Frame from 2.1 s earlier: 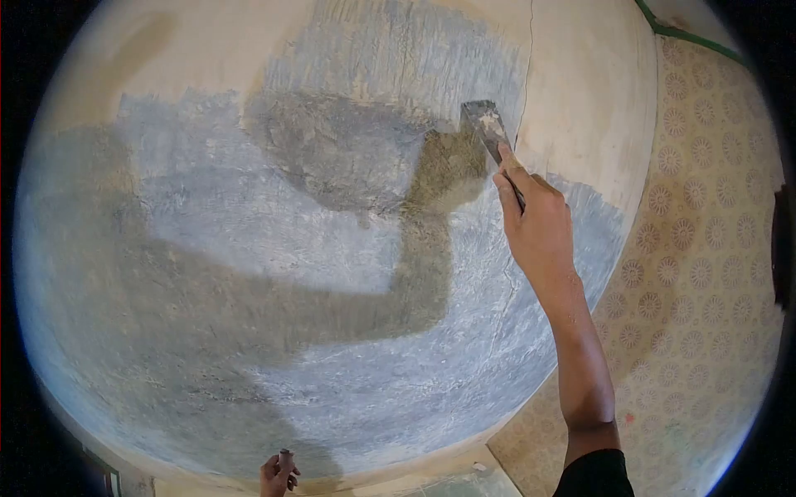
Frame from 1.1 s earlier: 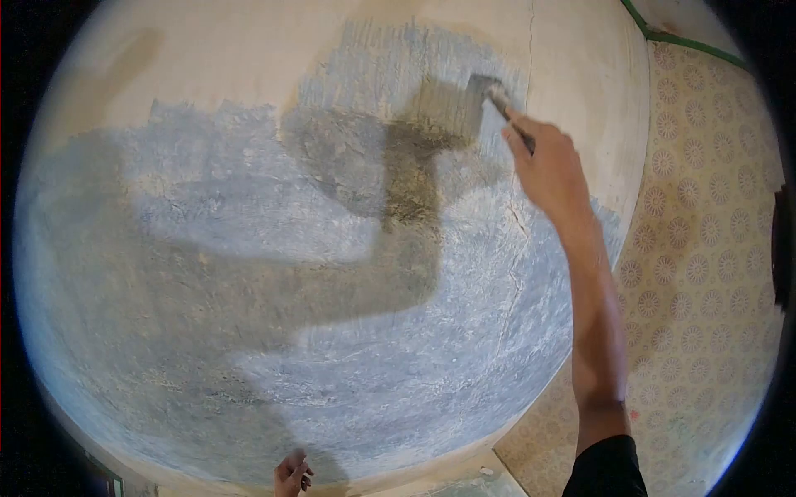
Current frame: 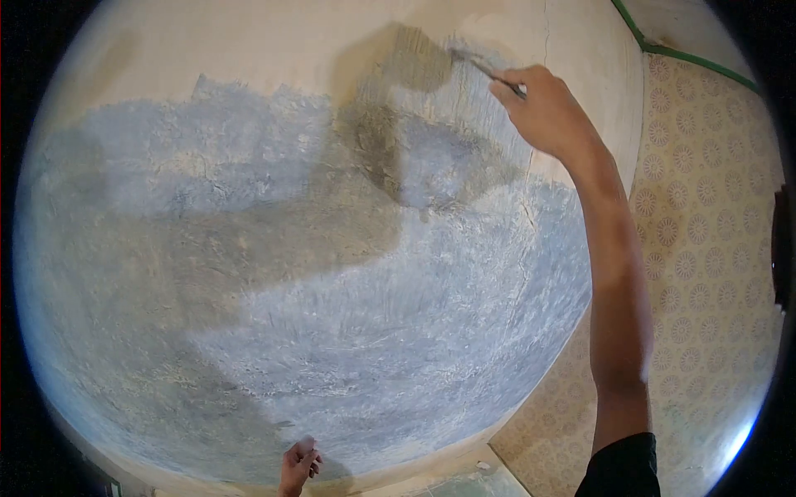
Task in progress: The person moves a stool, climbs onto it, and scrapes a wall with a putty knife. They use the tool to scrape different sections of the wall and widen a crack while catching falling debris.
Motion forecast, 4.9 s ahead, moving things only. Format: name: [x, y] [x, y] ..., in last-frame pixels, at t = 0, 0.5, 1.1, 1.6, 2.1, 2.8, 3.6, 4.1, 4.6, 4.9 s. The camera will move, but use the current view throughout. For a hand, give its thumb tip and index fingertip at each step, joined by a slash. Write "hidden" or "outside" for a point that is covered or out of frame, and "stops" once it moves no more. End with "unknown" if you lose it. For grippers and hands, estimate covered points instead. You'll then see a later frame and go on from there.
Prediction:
wide putty knife with dark blue handle: [485, 68] [481, 52] [489, 47] [507, 57] [523, 88] [544, 89] [526, 111] [436, 340] [366, 460] [385, 448]
narrow scraper with brown handle: [306, 450] [309, 446] [319, 441] [329, 432] [338, 435] [358, 432] [377, 430] hidden hidden hidden
left hand: [315, 452]/[315, 450] [314, 448]/[316, 447] [328, 446]/[329, 440] [336, 438]/[339, 433] [345, 440]/[347, 435] [365, 438]/[366, 433] [384, 435]/[386, 428] unknown
right hand: [501, 84]/[504, 88] [492, 68]/[498, 73] [498, 63]/[502, 62] [513, 72]/[519, 67] [531, 103]/[534, 107] [548, 109]/[549, 108] [536, 130]/[537, 128] unknown

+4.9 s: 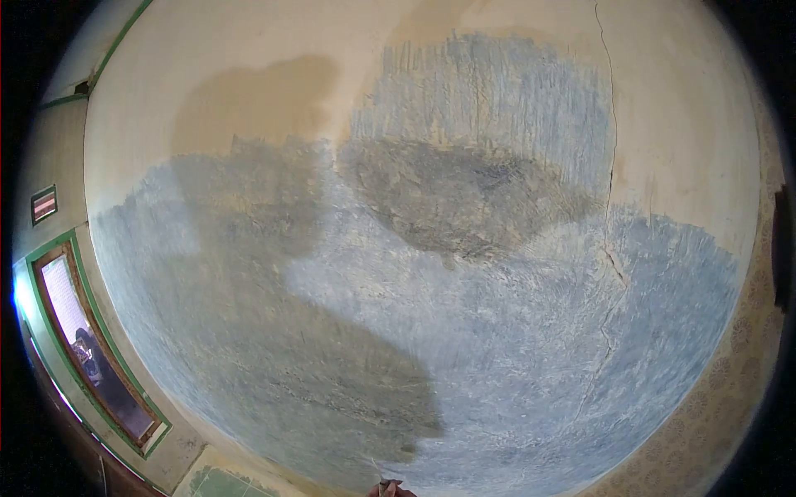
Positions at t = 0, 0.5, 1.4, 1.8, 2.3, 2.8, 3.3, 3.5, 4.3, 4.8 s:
wide putty knife with dark blue handle: [389, 486] [406, 467] [410, 89] [415, 48] [401, 94] [409, 83] [429, 43] [428, 56] [436, 63] [442, 22]
narrow scraper with brown handle: hidden [420, 490] [472, 486] [473, 479] [478, 473] [470, 460] [486, 465] [495, 465] [502, 470] [489, 468]
left hand: [390, 486]/[395, 478] [425, 489]/[427, 479] [419, 122]/[403, 93] [435, 94]/[407, 105] [416, 111]/[396, 109] [412, 121]/[399, 124] [425, 109]/[411, 114] [434, 85]/[419, 86] [430, 112]/[416, 112] [461, 69]/[435, 80]
right hand: outside/[386, 490] outside/[415, 488] [463, 495]/[462, 488] [467, 487]/[464, 481] [469, 483]/[470, 475] [462, 473]/[463, 464] [478, 478]/[479, 472] [484, 475]/[485, 466] [492, 479]/[491, 470] [481, 485]/[482, 475]

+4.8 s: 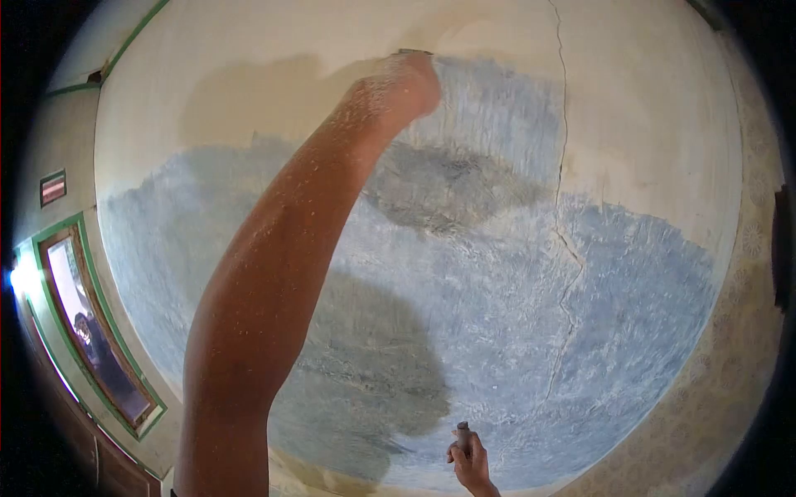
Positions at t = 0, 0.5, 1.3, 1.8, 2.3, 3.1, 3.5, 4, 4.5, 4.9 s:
wide putty knife with dark blue handle: [413, 55] [408, 101] [406, 75] [404, 92] [403, 82] [389, 82] [393, 54] [400, 83] [415, 67] [411, 81]
left hand: [424, 91]/[408, 97] [413, 127]/[405, 123] [411, 118]/[404, 109] [410, 107]/[399, 94] [410, 117]/[401, 120] [392, 98]/[383, 98] [399, 75]/[386, 85] [403, 98]/[388, 102] [412, 86]/[398, 100] [418, 102]/[409, 111]

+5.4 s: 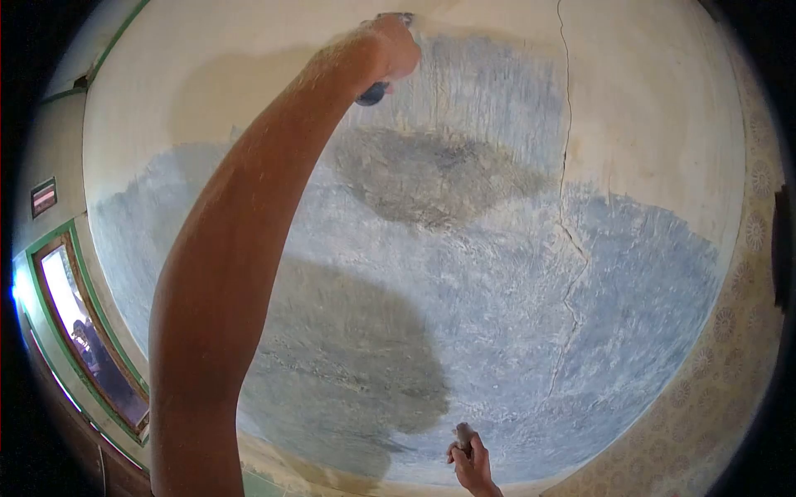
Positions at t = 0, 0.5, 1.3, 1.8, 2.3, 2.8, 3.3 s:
wide putty knife with dark blue handle: [396, 21] [373, 97] [374, 77] [388, 48] [428, 117] [425, 416] outside
narrow scraper with brown handle: [464, 437] [472, 433] [455, 434] [466, 437] [476, 440] [475, 463] [389, 464]
left hand: [403, 55]/[389, 62] [375, 120]/[368, 111] [377, 96]/[373, 91] [393, 77]/[388, 79] [433, 140]/[427, 130] [422, 434]/[423, 406] outside
right hand: [454, 447]/[454, 432] [464, 442]/[466, 437] [448, 441]/[448, 434] [457, 446]/[457, 436] [467, 451]/[468, 437] [466, 471]/[466, 464] [382, 473]/[384, 467]

